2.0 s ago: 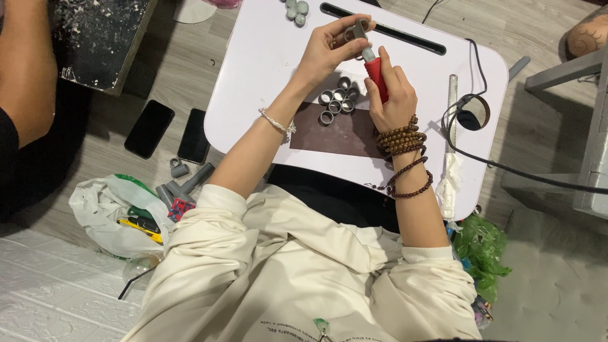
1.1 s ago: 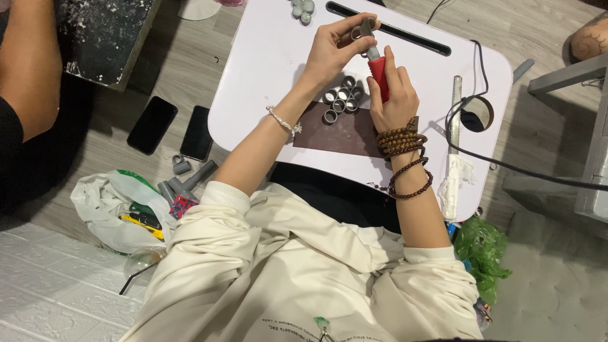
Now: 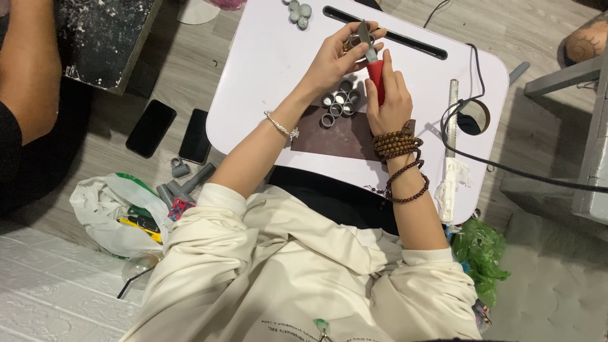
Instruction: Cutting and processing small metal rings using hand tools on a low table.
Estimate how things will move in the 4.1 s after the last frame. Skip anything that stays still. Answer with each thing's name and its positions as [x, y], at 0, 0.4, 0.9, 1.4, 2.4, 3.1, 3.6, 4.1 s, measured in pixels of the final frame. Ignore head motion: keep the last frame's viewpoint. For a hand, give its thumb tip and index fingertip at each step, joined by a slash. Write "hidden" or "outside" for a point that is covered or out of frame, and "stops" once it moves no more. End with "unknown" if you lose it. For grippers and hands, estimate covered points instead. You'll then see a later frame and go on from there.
left hand: [368, 49]/[377, 25] [368, 48]/[376, 21] [368, 48]/[371, 21] [367, 50]/[371, 19] [364, 41]/[373, 18] [369, 48]/[374, 23] [355, 36]/[366, 23] [363, 42]/[371, 22]

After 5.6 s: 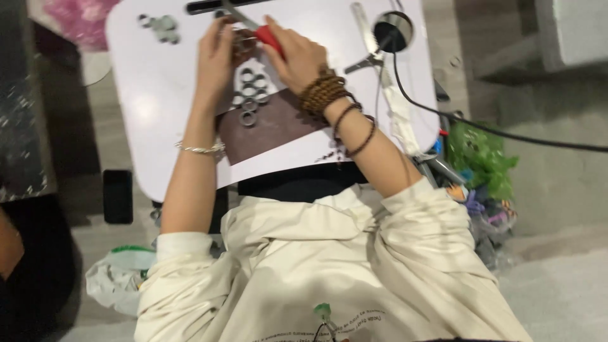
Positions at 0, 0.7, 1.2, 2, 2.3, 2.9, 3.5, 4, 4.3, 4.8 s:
red utility knife: [261, 32] [256, 23] [258, 42] [265, 30] [266, 32] [261, 33] [256, 46] [259, 31] [262, 22] [262, 22]
small cluster of joined grey rings: [237, 36] [218, 28] [226, 32] [215, 25] [210, 21] [228, 21] [215, 14] [203, 12] [216, 21] [217, 23]
left hand: [230, 27]/[239, 19] [230, 35]/[226, 8] [232, 35]/[229, 8] [228, 28]/[218, 12] [218, 23]/[219, 15] [236, 29]/[234, 14] [224, 23]/[221, 11] [215, 23]/[209, 10] [221, 27]/[219, 18] [222, 28]/[217, 19]
right hand: [264, 44]/[266, 15] [261, 34]/[258, 14] [263, 53]/[261, 40] [269, 43]/[270, 20] [269, 45]/[270, 26] [267, 33]/[256, 30] [263, 40]/[256, 57] [265, 40]/[257, 33] [261, 35]/[261, 20] [271, 31]/[262, 13]

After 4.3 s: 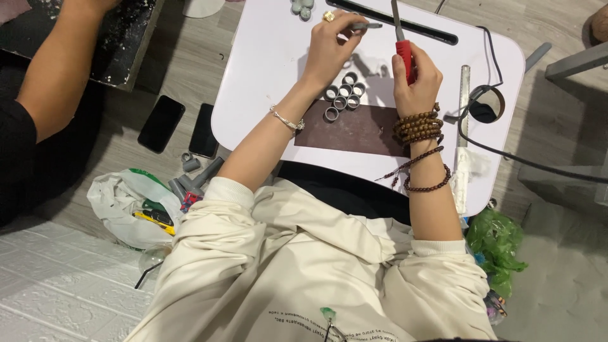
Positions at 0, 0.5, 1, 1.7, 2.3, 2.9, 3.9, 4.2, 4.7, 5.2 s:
red utility knife: [403, 46] [408, 47] [386, 49] [393, 47] [383, 50] [387, 46] [375, 55] stops
small cluster of joined grey rings: [364, 26] [361, 27] [360, 23] [366, 27] [359, 41] [358, 35] [359, 31] stops
left hand: [364, 31]/[368, 24] [363, 33]/[363, 23] [367, 30]/[367, 20] [366, 34]/[366, 24] [358, 45]/[358, 38] [357, 43]/[353, 43] [351, 37]/[349, 35] stops
right hand: [396, 56]/[402, 43] [411, 57]/[412, 39] [389, 65]/[396, 33] [393, 68]/[408, 30] [390, 74]/[399, 41] [393, 70]/[399, 40] [384, 85]/[383, 45] stops

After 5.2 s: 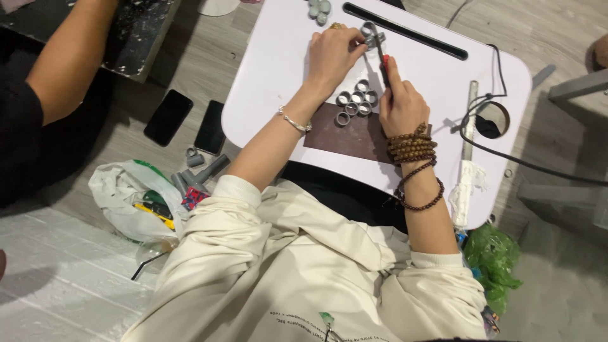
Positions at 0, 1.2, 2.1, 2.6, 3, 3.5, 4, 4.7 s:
red utility knife: [383, 63] [390, 62] [397, 55] [395, 58] [388, 66] [391, 67] [389, 68] [400, 72]
right hand: [391, 93]/[390, 57] [399, 89]/[398, 55] [400, 85]/[410, 53] [399, 84]/[409, 53] [395, 92]/[399, 60] [394, 92]/[404, 61] [384, 93]/[401, 58] [393, 93]/[410, 66]

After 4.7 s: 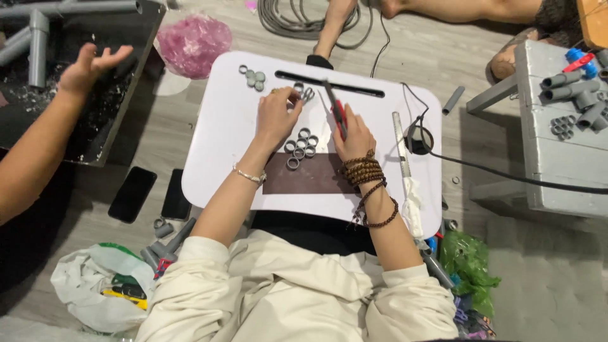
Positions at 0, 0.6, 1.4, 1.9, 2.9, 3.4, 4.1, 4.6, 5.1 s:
red utility knife: [338, 110] [326, 114] stops
small cluster of joined grey rings: [305, 96] [319, 110] [305, 110] stops
left hand: [301, 103]/[300, 98] [314, 108]/[314, 109] stops
right hand: [337, 128]/[345, 104] [315, 128]/[335, 93] [324, 127]/[322, 109] [321, 127]/[320, 122] [313, 129]/[316, 118] [321, 125]/[321, 110] [320, 123]/[342, 93] [308, 134]/[322, 145] [310, 134]/[324, 142]

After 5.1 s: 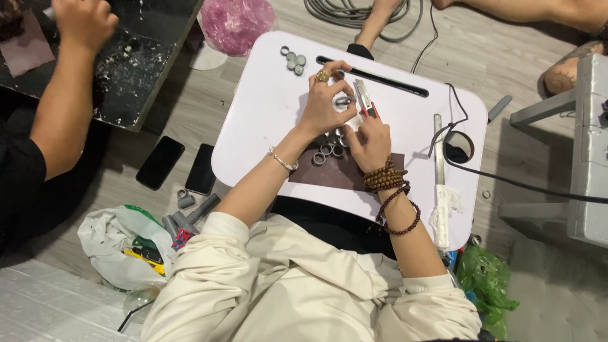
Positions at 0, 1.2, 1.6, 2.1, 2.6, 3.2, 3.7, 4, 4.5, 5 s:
small cluster of joined grey rings: [343, 102] [353, 103] [350, 104] [351, 103] [358, 100] [351, 105] [357, 100] [364, 95] [357, 101] [345, 103]
left hand: [354, 106]/[351, 101] [355, 103]/[351, 103] [357, 104]/[353, 104] [358, 104]/[352, 105] [358, 108]/[353, 100] [356, 107]/[350, 102] [366, 107]/[362, 99] [371, 103]/[366, 93] [367, 106]/[363, 97] [356, 105]/[349, 103]
right hand: [346, 128]/[358, 138] [360, 121]/[376, 91] [358, 125]/[378, 93] [358, 124]/[374, 94] [353, 125]/[355, 136] [360, 120]/[360, 112] [368, 120]/[371, 103] [361, 119]/[360, 126] [368, 118]/[371, 101] [362, 118]/[382, 91]

